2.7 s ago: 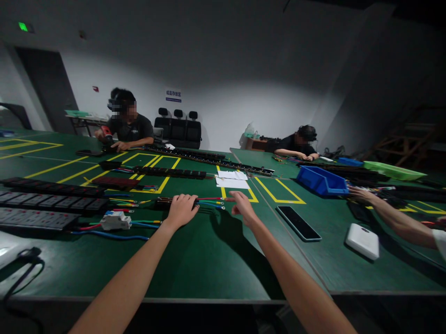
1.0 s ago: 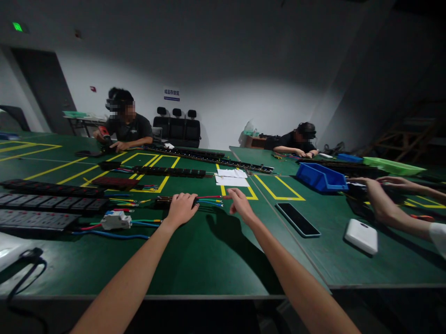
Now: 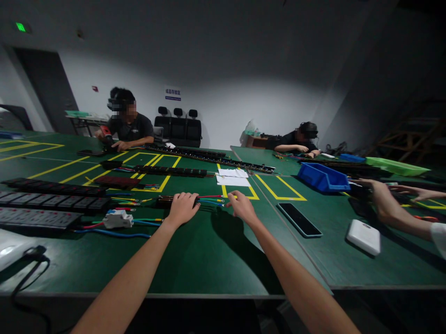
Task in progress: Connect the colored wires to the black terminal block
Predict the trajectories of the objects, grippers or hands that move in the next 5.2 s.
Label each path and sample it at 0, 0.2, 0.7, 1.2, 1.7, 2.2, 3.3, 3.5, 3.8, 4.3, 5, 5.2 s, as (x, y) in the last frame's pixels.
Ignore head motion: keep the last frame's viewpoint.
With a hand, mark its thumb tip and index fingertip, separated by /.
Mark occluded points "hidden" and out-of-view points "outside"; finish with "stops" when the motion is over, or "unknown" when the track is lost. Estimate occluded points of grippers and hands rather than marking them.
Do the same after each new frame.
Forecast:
right hand: (228, 195)/(228, 197) (230, 189)/(226, 192) (232, 188)/(228, 189) (231, 193)/(228, 191) (228, 198)/(227, 194) (229, 198)/(226, 195) (225, 201)/(225, 200) (224, 207)/(223, 199) stops

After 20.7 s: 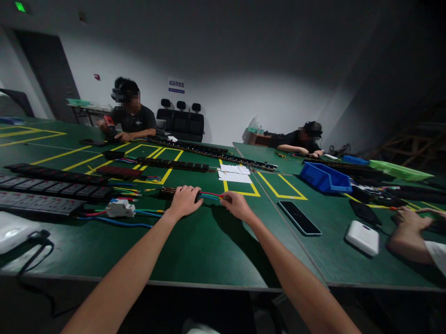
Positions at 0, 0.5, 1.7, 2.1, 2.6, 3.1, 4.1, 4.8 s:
right hand: (221, 201)/(220, 198) (232, 189)/(227, 186) (231, 202)/(227, 198) (239, 198)/(233, 191) (237, 201)/(231, 200) (235, 203)/(230, 205) (232, 203)/(227, 204) (223, 211)/(219, 212)

